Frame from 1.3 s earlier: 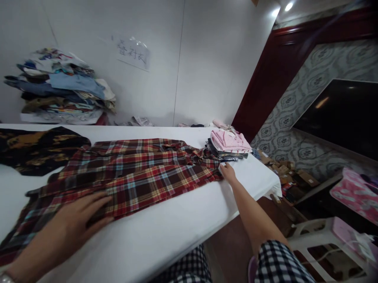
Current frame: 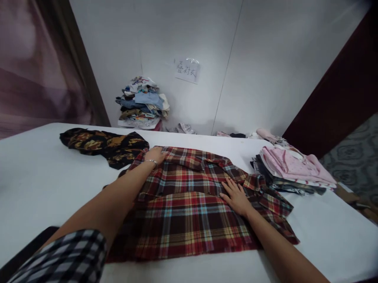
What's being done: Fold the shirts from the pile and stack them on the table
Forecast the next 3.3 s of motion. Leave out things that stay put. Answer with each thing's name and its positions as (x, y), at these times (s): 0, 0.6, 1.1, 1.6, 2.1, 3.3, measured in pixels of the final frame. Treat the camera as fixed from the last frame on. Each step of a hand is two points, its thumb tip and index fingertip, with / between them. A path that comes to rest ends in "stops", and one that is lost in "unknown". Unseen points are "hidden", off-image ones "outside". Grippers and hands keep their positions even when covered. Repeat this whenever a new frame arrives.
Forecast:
red and brown plaid shirt: (192, 204) (185, 194) (176, 210) (189, 201) (176, 203) (171, 216)
left hand: (167, 152)/(162, 152) (166, 132)/(164, 131) (206, 147)/(219, 137) (161, 163)/(165, 157) (150, 152)/(153, 153) (123, 220)/(134, 216)
right hand: (221, 194)/(221, 183) (221, 194)/(221, 183) (211, 150)/(214, 139) (267, 119)/(258, 119) (304, 124)/(295, 123) (189, 153)/(184, 148)

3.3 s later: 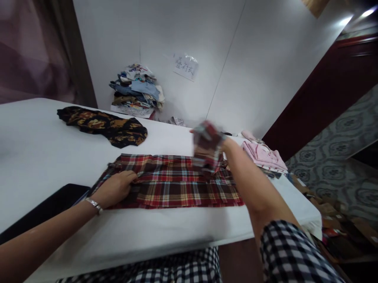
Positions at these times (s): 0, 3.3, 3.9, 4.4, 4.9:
red and brown plaid shirt: (171, 181) (166, 182) (171, 184) (183, 184) (203, 183)
left hand: (131, 184)/(139, 183) (120, 162)/(111, 167) (120, 168)/(117, 166) (136, 158)/(137, 148) (197, 165)/(193, 165)
right hand: (189, 135)/(185, 132) (235, 169)/(235, 167) (176, 184)/(177, 173) (184, 176)/(182, 168) (208, 180)/(204, 178)

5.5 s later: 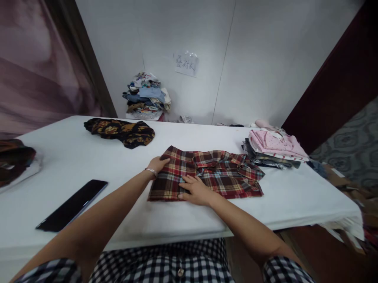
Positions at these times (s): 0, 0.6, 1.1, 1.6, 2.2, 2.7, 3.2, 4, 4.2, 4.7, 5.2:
red and brown plaid shirt: (204, 175) (199, 178) (196, 176) (216, 173) (216, 173) (193, 179) (193, 178) (195, 178) (193, 161) (179, 161) (177, 177)
left hand: (168, 156)/(166, 159) (159, 162)/(157, 168) (166, 163)/(162, 164) (206, 166)/(204, 161) (200, 164)/(193, 164) (174, 171)/(169, 167) (175, 169)/(169, 164) (199, 156)/(199, 151) (194, 137)/(195, 134) (151, 174)/(156, 157) (161, 169)/(159, 164)
right hand: (179, 196)/(178, 184) (170, 176)/(177, 160) (183, 170)/(184, 162) (225, 166)/(214, 167) (224, 179)/(224, 166) (199, 186)/(201, 171) (227, 199)/(229, 189) (208, 187)/(217, 179) (215, 168)/(218, 164) (212, 178)/(207, 169) (205, 175)/(208, 167)

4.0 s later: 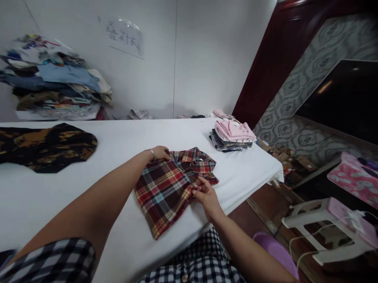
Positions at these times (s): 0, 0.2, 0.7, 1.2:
red and brown plaid shirt: (173, 185) (168, 166) (151, 172) (152, 192)
left hand: (171, 158)/(170, 152) (163, 138)/(162, 134) (110, 204)/(112, 177) (125, 191)/(119, 184)
right hand: (192, 190)/(197, 178) (195, 168)/(197, 163) (194, 179)/(188, 172) (185, 178)/(185, 168)

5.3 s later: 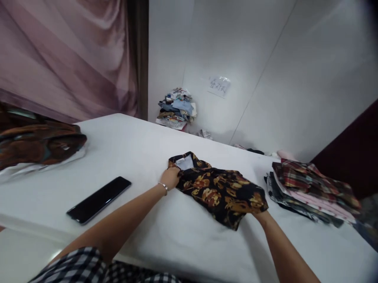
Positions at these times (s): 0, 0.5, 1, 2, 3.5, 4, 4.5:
black and gold floral shirt: (217, 191) (204, 194) (200, 194) (205, 145) (185, 146) (210, 139) (210, 185)
left hand: (178, 176)/(181, 173) (151, 187)/(150, 176) (161, 176)/(160, 181) unknown

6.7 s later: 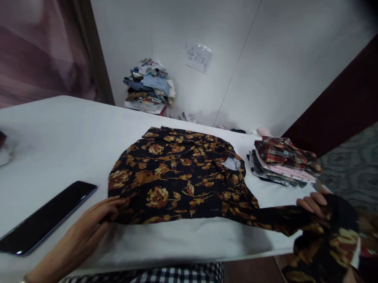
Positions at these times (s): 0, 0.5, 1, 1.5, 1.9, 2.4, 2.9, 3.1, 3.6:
black and gold floral shirt: (177, 177) (181, 157) (181, 158) (187, 160) (186, 176) (187, 173) (183, 169) stops
left hand: (110, 221)/(122, 210) (135, 157)/(139, 157) unknown

